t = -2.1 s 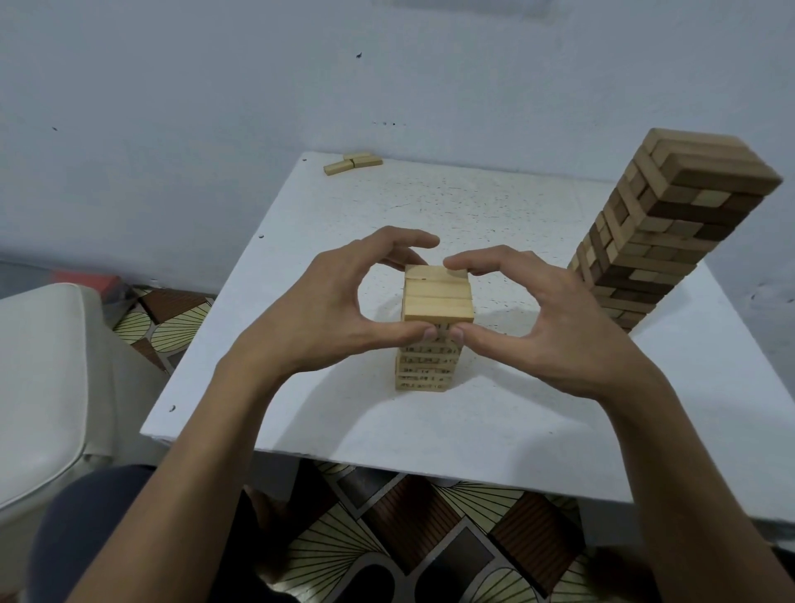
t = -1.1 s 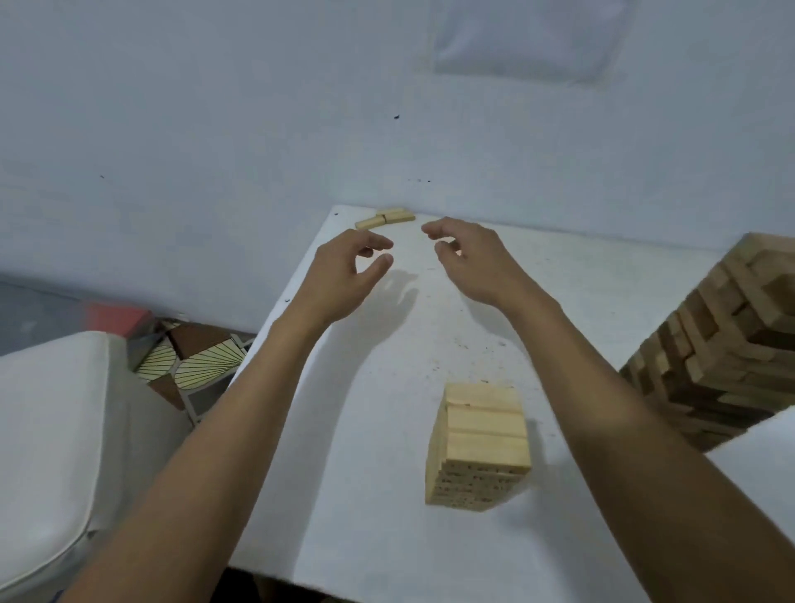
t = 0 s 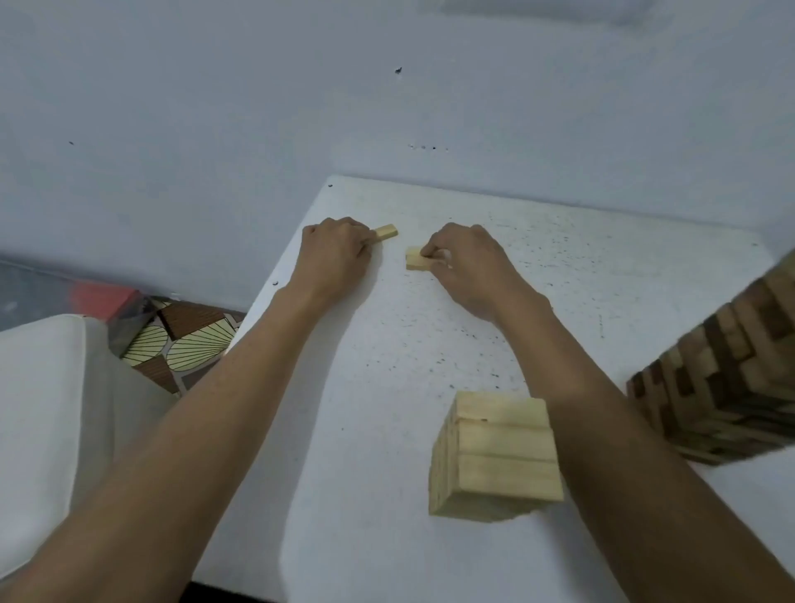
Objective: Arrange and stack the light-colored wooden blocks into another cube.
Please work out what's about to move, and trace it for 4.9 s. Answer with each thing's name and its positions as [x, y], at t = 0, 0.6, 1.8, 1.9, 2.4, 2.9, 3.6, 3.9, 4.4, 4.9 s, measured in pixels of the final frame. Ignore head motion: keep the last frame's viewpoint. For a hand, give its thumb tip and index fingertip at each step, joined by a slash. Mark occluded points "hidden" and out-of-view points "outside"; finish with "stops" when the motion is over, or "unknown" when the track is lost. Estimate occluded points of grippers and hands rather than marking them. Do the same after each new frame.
light wooden block: [381, 234] [430, 341] [451, 338] [450, 337] [450, 336] [464, 304] [493, 437] [491, 450] [485, 454] [480, 440]
pair of light wooden blocks: [421, 259] [455, 338] [474, 341] [474, 341] [475, 338] [494, 306] [552, 447] [548, 460] [543, 462] [535, 447]
left hand: [358, 242]/[367, 247] [429, 354]/[435, 333] [464, 362]/[464, 321] [462, 362]/[464, 316] [464, 361]/[466, 294] [474, 333]/[480, 246] [549, 522]/[542, 333] [536, 532]/[538, 357] [541, 562]/[542, 349] [515, 514]/[528, 360]
right hand: [443, 255]/[425, 249] [463, 348]/[455, 348] [475, 359]/[468, 325] [473, 361]/[466, 327] [473, 359]/[468, 309] [486, 336]/[484, 265] [550, 501]/[515, 370] [550, 527]/[510, 380] [543, 537]/[514, 376] [550, 531]/[517, 389]

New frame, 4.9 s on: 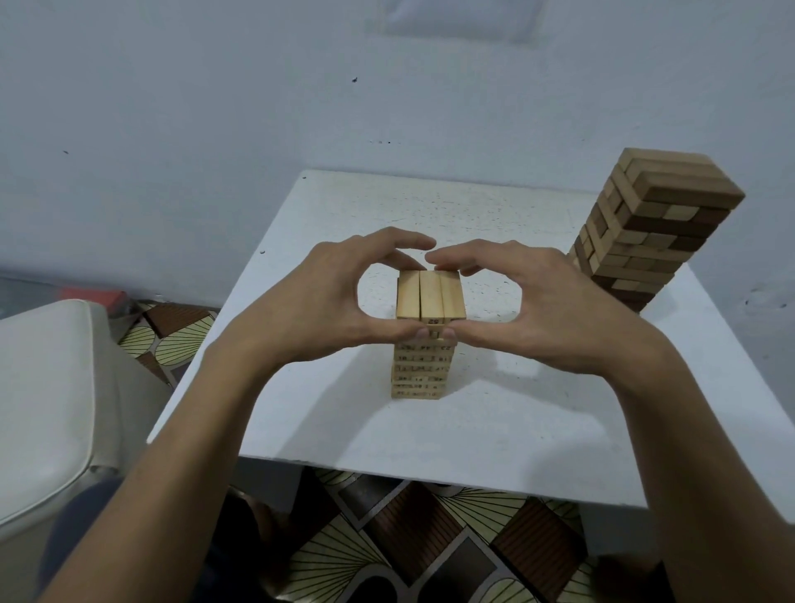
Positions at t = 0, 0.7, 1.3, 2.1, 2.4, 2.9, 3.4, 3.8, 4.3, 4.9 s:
left hand: [427, 328]/[432, 242] [432, 309]/[414, 219] [392, 313]/[383, 266] [397, 310]/[390, 267] [398, 314]/[393, 268] [384, 332]/[388, 291] [389, 341]/[403, 313] [387, 346]/[399, 321] [387, 402]/[372, 324] [409, 394]/[397, 321]
right hand: [446, 331]/[426, 259] [439, 326]/[442, 223] [470, 325]/[471, 272] [461, 336]/[461, 280] [453, 328]/[457, 283] [455, 346]/[445, 303] [451, 359]/[434, 314] [452, 363]/[438, 326] [449, 404]/[456, 358] [431, 399]/[433, 351]

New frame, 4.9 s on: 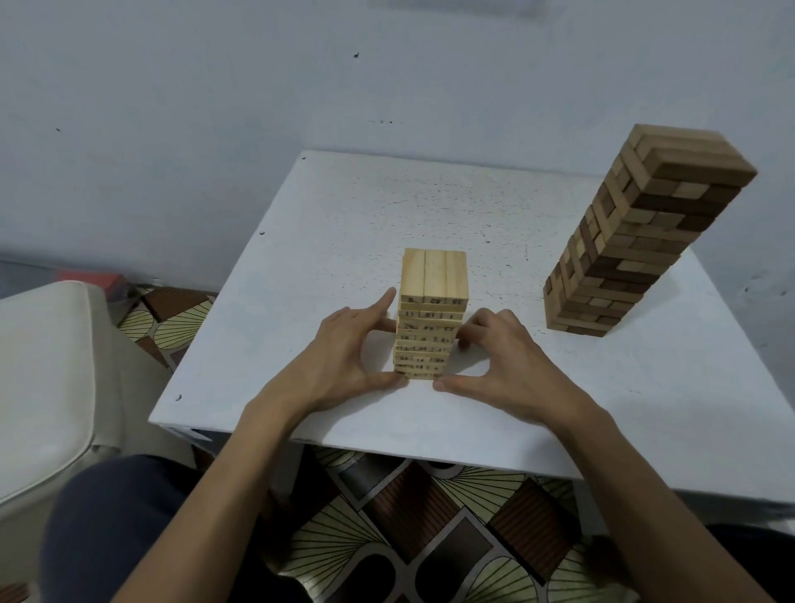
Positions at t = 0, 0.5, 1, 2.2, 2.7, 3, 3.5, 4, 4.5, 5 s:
light wooden block: [412, 274] [413, 273] [414, 273] [424, 212] [428, 176] [432, 165] [432, 162] [431, 156] stops
pair of light wooden blocks: [446, 275] [446, 274] [447, 274] [450, 212] [453, 175] [455, 165] [456, 163] stops
small light numbered block tower: [429, 322] [429, 321] [429, 321] [434, 257] [439, 220] [441, 207] stops
left hand: [411, 375]/[399, 303] [410, 374]/[399, 296] [412, 374]/[401, 298] [417, 307]/[409, 241] [424, 269]/[414, 209] [426, 257]/[417, 198] [429, 256]/[417, 196] [404, 262]/[388, 223] [494, 340]/[490, 314] [567, 335]/[536, 241]
right hand: [433, 379]/[435, 333] [427, 381]/[429, 327] [425, 383]/[429, 328] [427, 313]/[436, 280] [431, 271]/[438, 244] [432, 258]/[440, 233] [432, 255]/[439, 234] [450, 273]/[464, 247] [565, 370]/[571, 373] [605, 355]/[633, 277]

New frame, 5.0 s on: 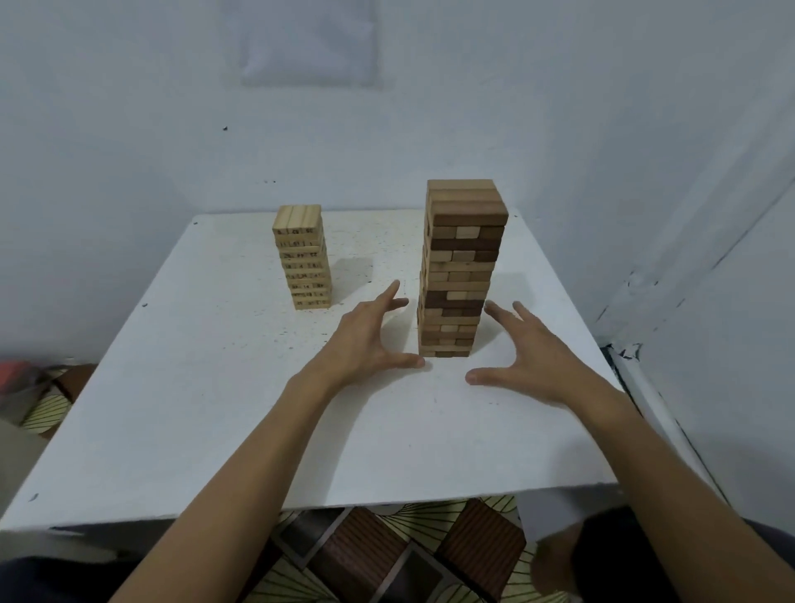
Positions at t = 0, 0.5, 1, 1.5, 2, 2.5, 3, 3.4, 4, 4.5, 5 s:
tall mixed brown block tower: [457, 274] [457, 274] [460, 269] [459, 269] [458, 268] [438, 259] [420, 246] [413, 239] [408, 230] [403, 225] [401, 223]
left hand: [428, 361]/[397, 279] [442, 361]/[414, 272] [442, 357]/[419, 270] [442, 355]/[422, 279] [440, 353]/[422, 282] [423, 343]/[402, 269] [416, 331]/[392, 257] [405, 324]/[377, 249] [401, 313]/[375, 244] [399, 308]/[371, 241] [396, 305]/[371, 239]
right hand: [463, 375]/[486, 298] [455, 362]/[464, 300] [447, 359]/[448, 301] [445, 357]/[446, 299] [444, 355]/[446, 297] [427, 344]/[430, 289] [410, 333]/[414, 283] [405, 324]/[408, 274] [401, 315]/[407, 269] [398, 308]/[406, 264] [398, 306]/[405, 262]

